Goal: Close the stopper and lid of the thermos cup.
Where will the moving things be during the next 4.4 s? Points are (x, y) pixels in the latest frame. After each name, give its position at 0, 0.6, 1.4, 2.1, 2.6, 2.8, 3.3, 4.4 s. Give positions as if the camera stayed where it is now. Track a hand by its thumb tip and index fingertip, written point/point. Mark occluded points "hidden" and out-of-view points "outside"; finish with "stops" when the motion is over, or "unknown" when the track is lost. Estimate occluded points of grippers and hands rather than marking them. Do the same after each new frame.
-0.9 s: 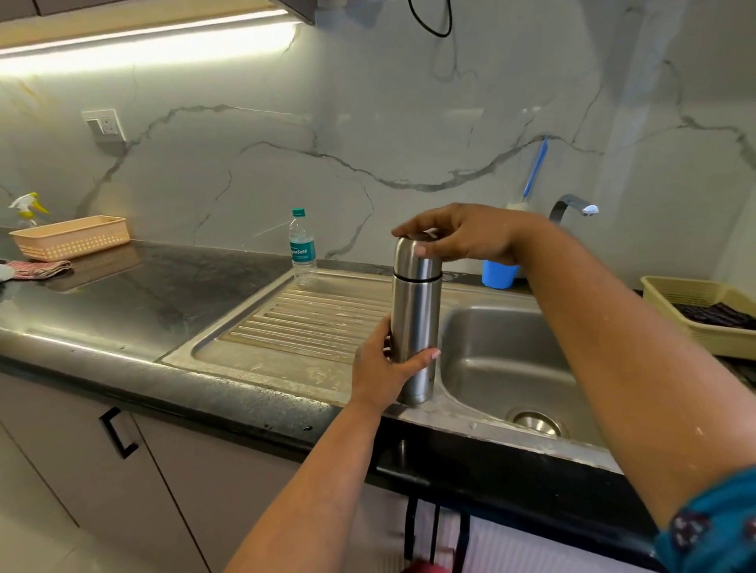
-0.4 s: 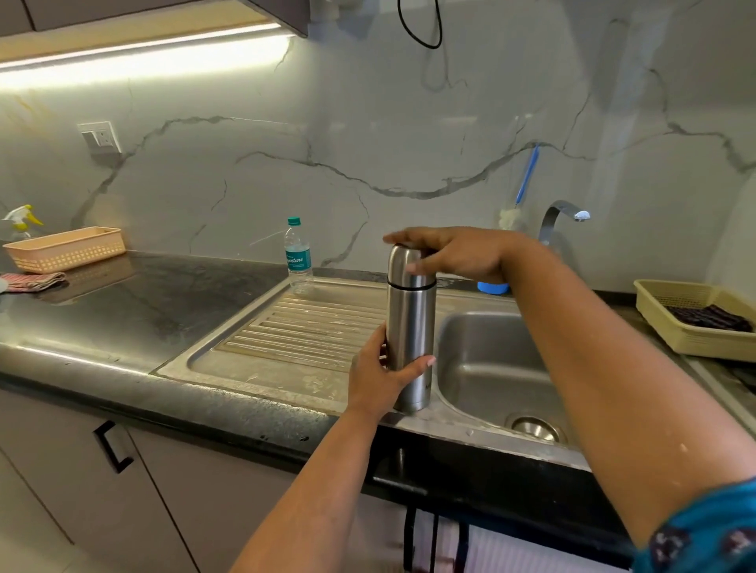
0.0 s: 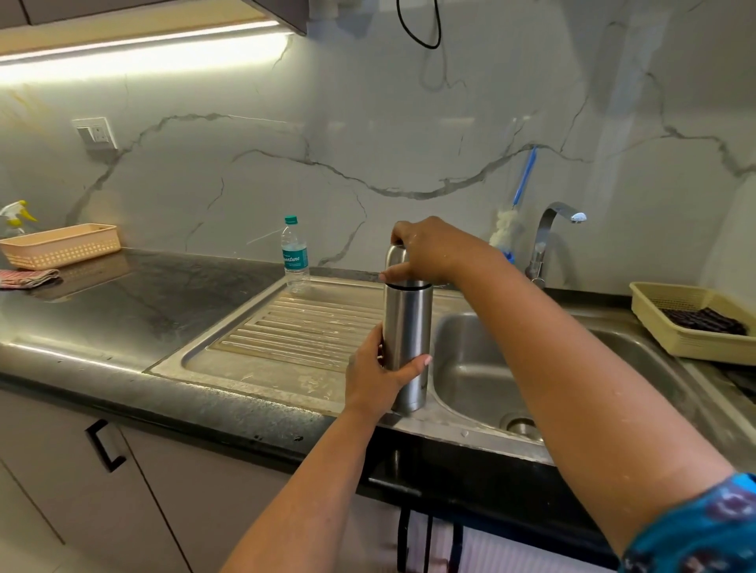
stainless steel thermos flask: (408, 345) (406, 344) (405, 347) (403, 347) (415, 350) (418, 350) (421, 351) (443, 303)
steel thermos cup lid: (405, 266) (405, 264) (403, 267) (405, 264) (417, 266) (420, 267) (425, 265) (427, 188)
left hand: (429, 357)/(400, 329) (428, 360)/(401, 329) (421, 368)/(402, 334) (406, 364)/(389, 337) (403, 368)/(391, 332) (400, 360)/(402, 350) (416, 355)/(409, 338) (435, 318)/(414, 286)
right hand: (381, 274)/(395, 240) (381, 272)/(387, 253) (378, 277)/(388, 242) (414, 331)/(422, 303) (417, 356)/(425, 325) (413, 364)/(433, 325) (416, 359)/(432, 321) (470, 310)/(459, 275)

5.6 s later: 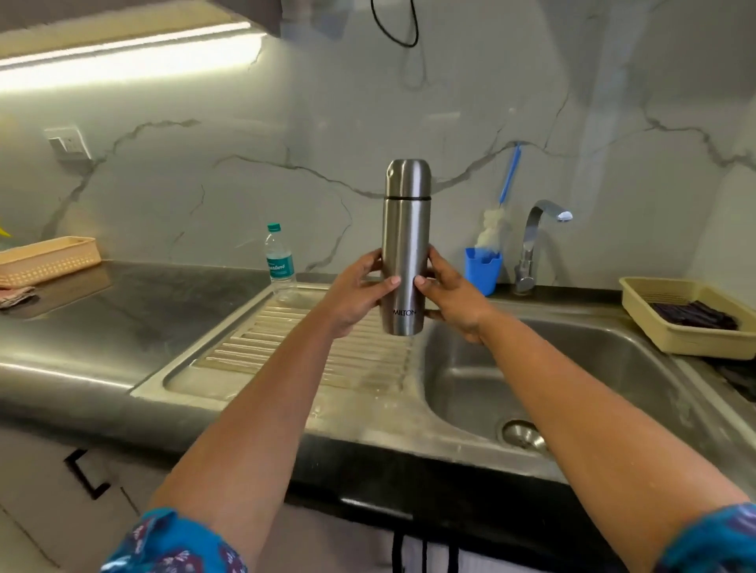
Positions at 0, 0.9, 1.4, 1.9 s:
stainless steel thermos flask: (405, 266) (389, 265) (385, 271) (386, 274)
steel thermos cup lid: (409, 178) (394, 227) (389, 235) (387, 237)
left hand: (400, 281)/(388, 252) (381, 276)/(381, 256) (376, 283)/(378, 262) (374, 287)/(378, 264)
right hand: (416, 280)/(423, 240) (391, 275)/(400, 249) stops

